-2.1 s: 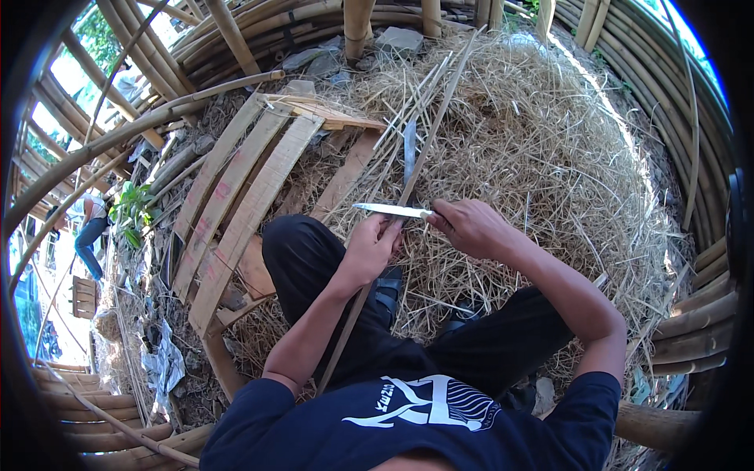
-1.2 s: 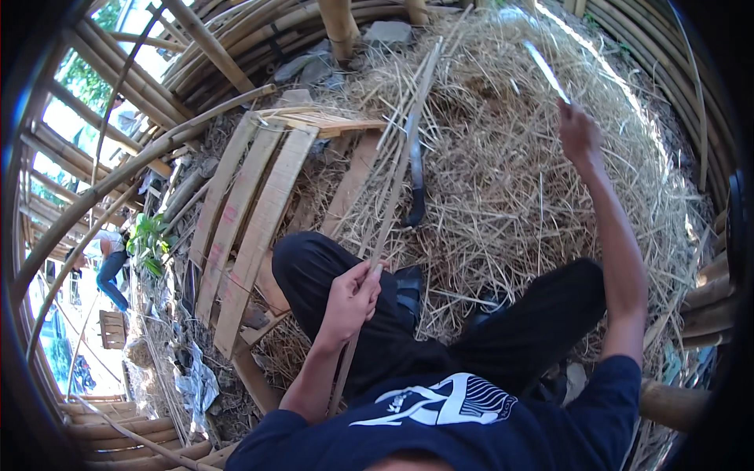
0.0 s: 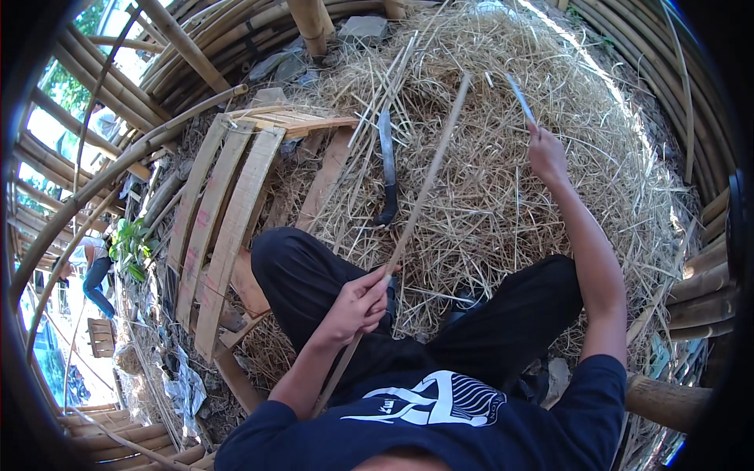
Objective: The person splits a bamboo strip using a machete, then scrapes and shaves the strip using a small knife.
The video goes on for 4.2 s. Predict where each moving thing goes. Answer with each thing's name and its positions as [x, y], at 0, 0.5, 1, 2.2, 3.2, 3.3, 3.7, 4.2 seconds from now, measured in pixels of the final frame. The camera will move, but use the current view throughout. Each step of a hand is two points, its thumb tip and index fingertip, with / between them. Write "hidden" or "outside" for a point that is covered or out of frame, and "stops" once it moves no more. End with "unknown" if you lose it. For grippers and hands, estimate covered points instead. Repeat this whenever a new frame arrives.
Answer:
small black-handled knife: [525, 108] [467, 127] [411, 191] [502, 133] [403, 209] [406, 213] [525, 120] [442, 151]
long thin bamboo strip: [403, 241] [427, 235] [406, 220] [384, 247] [387, 227] [388, 229] [369, 259] [409, 246]
left hand: [384, 280]/[396, 265] [406, 276]/[418, 262] [401, 239]/[406, 229] [377, 282]/[386, 269] [392, 224]/[398, 220] [392, 228]/[399, 224] [373, 267]/[383, 262] [407, 256]/[413, 248]
right hand: [519, 128]/[521, 147] [451, 140]/[458, 164] [428, 199]/[445, 209] [498, 128]/[502, 159] [426, 218]/[443, 217] [426, 217]/[445, 215] [525, 129]/[525, 149] [427, 181]/[436, 199]

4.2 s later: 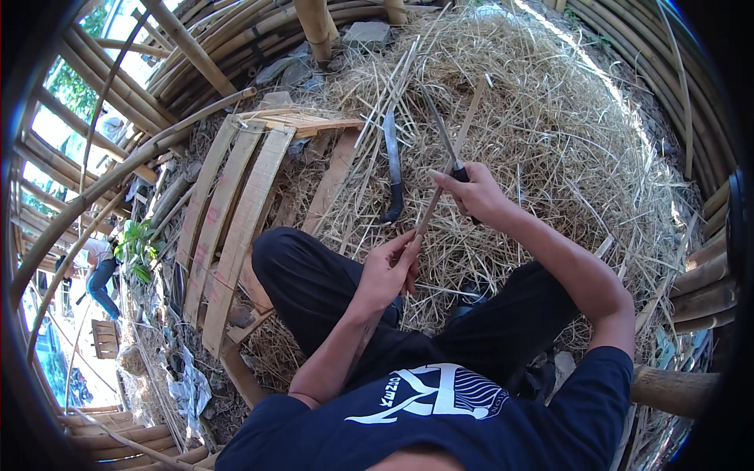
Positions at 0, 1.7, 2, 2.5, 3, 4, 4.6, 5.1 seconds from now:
small black-handled knife: [448, 145] [458, 141] [425, 165] [407, 221] [545, 92] [445, 169] [395, 222] [489, 96]
long thin bamboo strip: [418, 235] [416, 238] [410, 227] [394, 224] [392, 250] [416, 232] [387, 222] [389, 242]
left hand: [416, 245]/[422, 238] [404, 264]/[411, 266] [408, 240]/[413, 230] [395, 236]/[400, 245] [384, 291]/[392, 276] [413, 234]/[423, 230] [388, 229]/[394, 239] [381, 263]/[391, 256]
right hand: [434, 173]/[443, 190] [447, 160]/[460, 179] [442, 178]/[455, 184] [426, 222]/[445, 218] [546, 112]/[547, 127] [432, 177]/[443, 188] [417, 228]/[433, 222] [496, 126]/[497, 144]

